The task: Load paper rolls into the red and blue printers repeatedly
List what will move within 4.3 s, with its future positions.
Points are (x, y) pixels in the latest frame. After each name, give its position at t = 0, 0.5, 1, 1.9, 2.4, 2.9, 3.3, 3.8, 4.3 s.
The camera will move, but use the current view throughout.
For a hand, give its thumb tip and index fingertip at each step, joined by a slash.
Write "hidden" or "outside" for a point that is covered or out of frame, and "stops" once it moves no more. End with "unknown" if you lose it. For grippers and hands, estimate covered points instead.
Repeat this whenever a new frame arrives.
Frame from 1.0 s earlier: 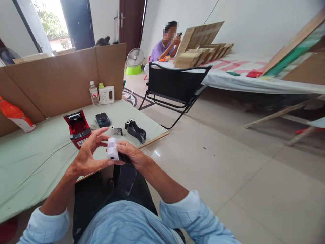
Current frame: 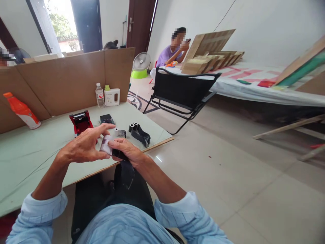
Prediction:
white paper roll with purple label and black trailing strip: (107, 145) (108, 147) (109, 150) (104, 153) (103, 155) (104, 157) (105, 158) (105, 158) (109, 156)
left hand: (108, 155)/(117, 129) (112, 159)/(113, 133) (111, 158)/(103, 137) (104, 156)/(99, 139) (101, 161)/(98, 142) (103, 163)/(100, 144) (104, 164)/(100, 145) (105, 164)/(100, 145) (109, 168)/(108, 139)
right hand: (108, 141)/(109, 149) (110, 144)/(109, 153) (109, 144)/(107, 151) (105, 148)/(103, 158) (106, 152)/(102, 162) (107, 154)/(103, 165) (108, 154)/(103, 165) (107, 153)/(105, 165) (109, 149)/(107, 161)

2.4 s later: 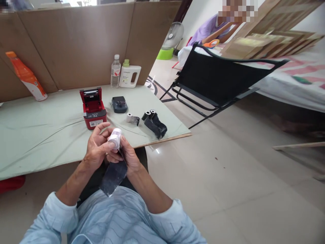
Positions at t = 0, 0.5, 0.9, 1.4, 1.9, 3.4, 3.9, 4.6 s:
white paper roll with purple label and black trailing strip: (115, 139) (117, 141) (117, 142) (117, 142) (123, 140) (115, 144) (117, 160) (116, 153)
left hand: (114, 145)/(111, 123) (115, 148)/(112, 126) (117, 149)/(112, 127) (118, 149)/(113, 127) (123, 154)/(125, 121) (117, 153)/(125, 128) (114, 160)/(126, 149) (118, 165)/(116, 137)
right hand: (120, 136)/(112, 146) (122, 138)/(113, 149) (122, 138)/(113, 149) (121, 137)/(115, 149) (124, 133)/(118, 146) (118, 139)/(117, 150) (113, 155)/(117, 158) (119, 149)/(113, 158)

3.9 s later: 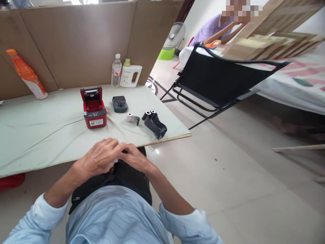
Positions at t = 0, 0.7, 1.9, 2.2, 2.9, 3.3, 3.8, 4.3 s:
white paper roll with purple label and black trailing strip: (116, 159) (115, 152) (113, 148) (109, 143) (109, 148) (112, 151) (115, 153) (111, 151)
left hand: (113, 160)/(125, 148) (118, 164)/(115, 136) (109, 157)/(116, 132) (112, 156)/(112, 128) (114, 161)/(118, 135) (112, 157)/(125, 142) (116, 162)/(125, 143) (115, 163)/(113, 138)
right hand: (112, 154)/(116, 158) (119, 149)/(113, 157) (115, 143)/(112, 153) (114, 138)/(108, 149) (112, 145)/(108, 153) (114, 146)/(111, 151) (120, 149)/(113, 155) (114, 147)/(109, 156)

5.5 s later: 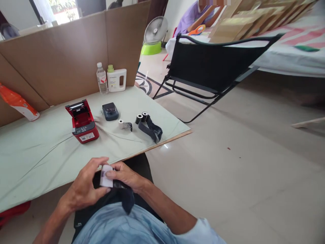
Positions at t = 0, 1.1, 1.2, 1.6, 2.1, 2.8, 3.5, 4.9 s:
white paper roll with purple label and black trailing strip: (107, 176) (107, 176) (106, 169) (103, 174) (101, 172) (100, 177) (95, 187) (92, 199)
left hand: (107, 186)/(110, 161) (109, 187)/(110, 162) (108, 180)/(103, 156) (105, 187)/(107, 161) (104, 183)/(100, 155) (100, 183)/(98, 169) (90, 201)/(92, 177) (98, 212)/(92, 181)
right hand: (106, 173)/(105, 177) (106, 171)/(106, 178) (109, 164)/(106, 175) (102, 169)/(104, 180) (102, 163)/(101, 175) (105, 169)/(110, 182) (103, 196)/(104, 172) (109, 203)/(105, 210)

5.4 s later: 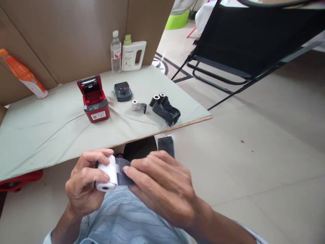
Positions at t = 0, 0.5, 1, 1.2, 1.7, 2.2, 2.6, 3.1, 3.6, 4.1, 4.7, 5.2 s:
white paper roll with purple label and black trailing strip: (107, 174) (110, 172) (109, 173) (108, 174) (110, 174) (116, 170) (116, 166) (115, 162) (118, 170) (118, 170) (121, 165) (121, 159)
left hand: (116, 180)/(109, 182) (116, 179)/(114, 182) (116, 177)/(109, 180) (117, 177)/(108, 181) (121, 177)/(111, 171) (121, 182)/(116, 156) (123, 178)/(118, 154) (123, 170)/(119, 151) (123, 188)/(118, 155) (121, 183)/(123, 158) (122, 179)/(120, 143) (122, 172)/(112, 138)
right hand: (132, 172)/(124, 176) (132, 176)/(119, 176) (131, 178)/(118, 179) (131, 179)/(119, 180) (127, 170)/(119, 176) (120, 177)/(124, 180) (120, 171)/(127, 175) (118, 168)/(121, 171) (125, 170)/(119, 174) (123, 170)/(119, 175) (125, 162)/(120, 169) (127, 149)/(117, 166)

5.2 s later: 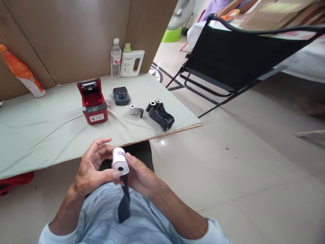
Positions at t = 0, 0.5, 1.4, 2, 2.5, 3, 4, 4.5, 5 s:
white paper roll with purple label and black trailing strip: (120, 161) (120, 159) (119, 159) (119, 158) (121, 156) (122, 155) (122, 155) (119, 149) (117, 152)
left hand: (122, 174)/(112, 140) (121, 168)/(111, 141) (119, 168)/(115, 137) (120, 171)/(125, 138) (124, 171)/(127, 132) (128, 176)/(124, 131) (129, 172)/(128, 131) (122, 164)/(112, 123) (118, 167)/(126, 132)
right hand: (126, 152)/(115, 168) (127, 150)/(113, 168) (124, 149)/(115, 165) (120, 154)/(117, 163) (124, 152)/(118, 159) (130, 150)/(119, 158) (127, 151)/(119, 158) (130, 144)/(117, 155) (120, 146)/(115, 158)

